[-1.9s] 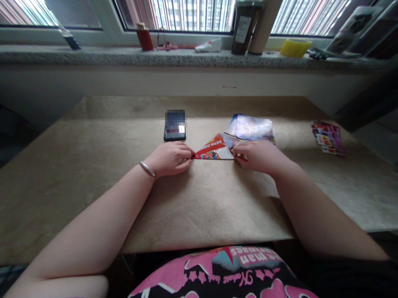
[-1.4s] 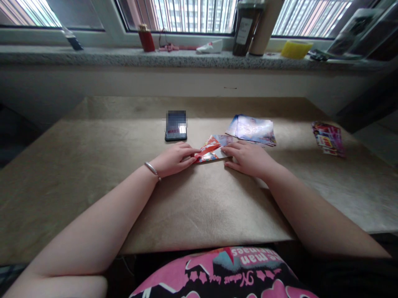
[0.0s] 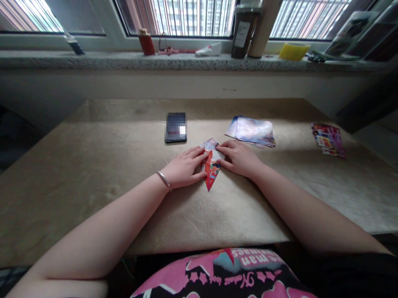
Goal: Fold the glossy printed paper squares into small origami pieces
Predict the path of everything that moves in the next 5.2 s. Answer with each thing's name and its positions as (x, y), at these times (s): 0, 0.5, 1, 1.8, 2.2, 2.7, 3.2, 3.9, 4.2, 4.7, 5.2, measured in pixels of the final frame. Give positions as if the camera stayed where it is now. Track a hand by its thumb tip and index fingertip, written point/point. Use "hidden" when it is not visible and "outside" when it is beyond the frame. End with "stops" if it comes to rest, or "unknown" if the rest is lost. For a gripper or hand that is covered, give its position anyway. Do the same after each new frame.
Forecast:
glossy printed paper square: (211, 163) (212, 163) (212, 162) (209, 159) (209, 156) (215, 157) (215, 159) (214, 158) (214, 156) stops
left hand: (207, 174)/(209, 155) (211, 180)/(211, 154) (207, 165)/(207, 153) (205, 164)/(201, 152) (204, 162)/(205, 155) (203, 163)/(206, 152) (205, 164)/(209, 151) (203, 165)/(212, 147) (206, 166)/(214, 150) (205, 163)/(207, 163) (203, 165)/(208, 152)
right hand: (217, 161)/(215, 149) (217, 159)/(216, 152) (209, 170)/(211, 144) (209, 170)/(209, 144) (217, 161)/(209, 143) (228, 155)/(221, 135) (225, 159)/(216, 151) (220, 162)/(217, 145) (220, 159)/(219, 143) (220, 158)/(221, 143) (216, 170)/(215, 146)

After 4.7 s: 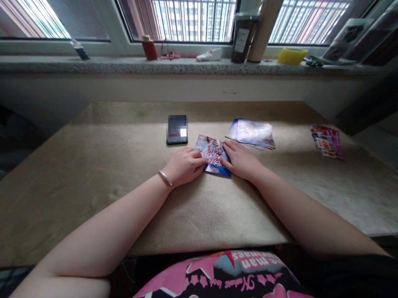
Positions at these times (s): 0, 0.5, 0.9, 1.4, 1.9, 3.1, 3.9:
left hand: (205, 164)/(207, 164) (204, 166)/(209, 154) (203, 165)/(203, 151) (202, 163)/(210, 156) (203, 168)/(210, 169) (210, 176)/(217, 167) (210, 175)/(217, 169)
right hand: (220, 159)/(221, 145) (216, 172)/(215, 148) (226, 176)/(222, 148) (232, 168)/(223, 154) (231, 160)/(223, 154) (224, 162)/(219, 160) (222, 155)/(222, 155)

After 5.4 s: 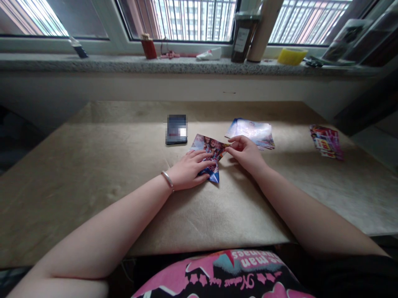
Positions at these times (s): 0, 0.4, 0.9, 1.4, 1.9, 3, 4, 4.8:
left hand: (209, 176)/(216, 165) (210, 175)/(216, 164) (210, 180)/(213, 156) (210, 181)/(212, 146) (212, 175)/(218, 151) (208, 174)/(217, 163) (207, 167)/(211, 161) (209, 164)/(211, 149)
right hand: (225, 149)/(228, 143) (225, 148)/(230, 149) (223, 152)/(229, 149) (221, 158)/(223, 154) (223, 152)/(228, 149) (224, 154)/(225, 153) (221, 155)/(224, 146) (218, 161)/(217, 162)

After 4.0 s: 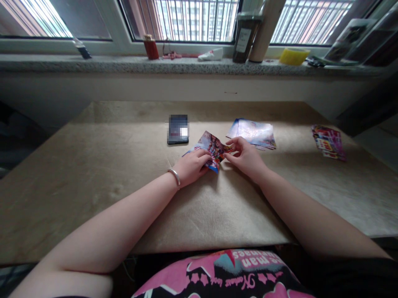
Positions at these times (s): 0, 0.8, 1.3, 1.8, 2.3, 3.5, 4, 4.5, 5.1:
glossy printed paper square: (212, 150) (211, 159) (215, 159) (215, 156) (214, 147) (214, 152) stops
left hand: (209, 167)/(213, 161) (211, 163)/(213, 149) (210, 160)/(211, 155) (209, 157)/(213, 157) (215, 160)/(216, 159) (209, 155)/(211, 155) stops
right hand: (223, 155)/(226, 146) (220, 161)/(219, 162) (222, 159)/(216, 163) (219, 160)/(219, 160) (224, 155)/(221, 157) (221, 160)/(219, 156) (222, 158)/(220, 157) (224, 158)/(223, 157) (224, 156)/(225, 158)

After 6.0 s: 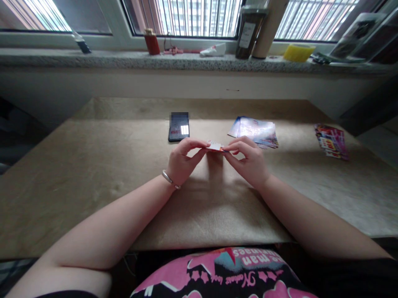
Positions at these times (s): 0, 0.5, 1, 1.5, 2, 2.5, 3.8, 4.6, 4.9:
glossy printed paper square: (215, 147) (216, 151) (215, 154) (215, 154) (216, 155) (215, 155) (216, 156) (217, 151) (218, 148)
left hand: (206, 151)/(207, 147) (207, 155)/(207, 155) (211, 155)/(214, 156) (211, 157)/(215, 156) (214, 158)/(215, 158) (213, 159)/(214, 159) (213, 157)/(210, 160) (203, 149)/(204, 149) (202, 147)/(203, 145)
right hand: (225, 153)/(223, 152) (226, 153)/(223, 154) (222, 155)/(221, 155) (221, 156)/(220, 159) (219, 158)/(218, 160) (220, 160)/(217, 161) (225, 158)/(224, 159) (229, 153)/(228, 155) (231, 150)/(229, 152)

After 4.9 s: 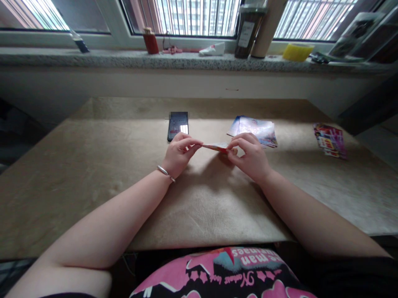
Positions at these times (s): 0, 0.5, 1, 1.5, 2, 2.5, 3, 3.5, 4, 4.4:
glossy printed paper square: (218, 147) (215, 141) (215, 144) (216, 146) (214, 149) (214, 149) (215, 156) (214, 153) (212, 151) (212, 151)
left hand: (201, 146)/(202, 144) (198, 144)/(202, 141) (202, 149)/(207, 148) (202, 155)/(208, 157) (198, 150)/(202, 149) (202, 151)/(200, 153) (206, 161)/(208, 161) (209, 169)/(219, 167) (211, 172)/(222, 169) (213, 173)/(222, 171)
right hand: (230, 149)/(228, 151) (224, 152)/(223, 154) (226, 149)/(224, 149) (228, 148)/(228, 145) (230, 157)/(228, 159) (229, 163)/(227, 166) (229, 164)/(226, 165) (231, 163)/(227, 161) (228, 159)/(225, 159) (224, 158)/(222, 158)

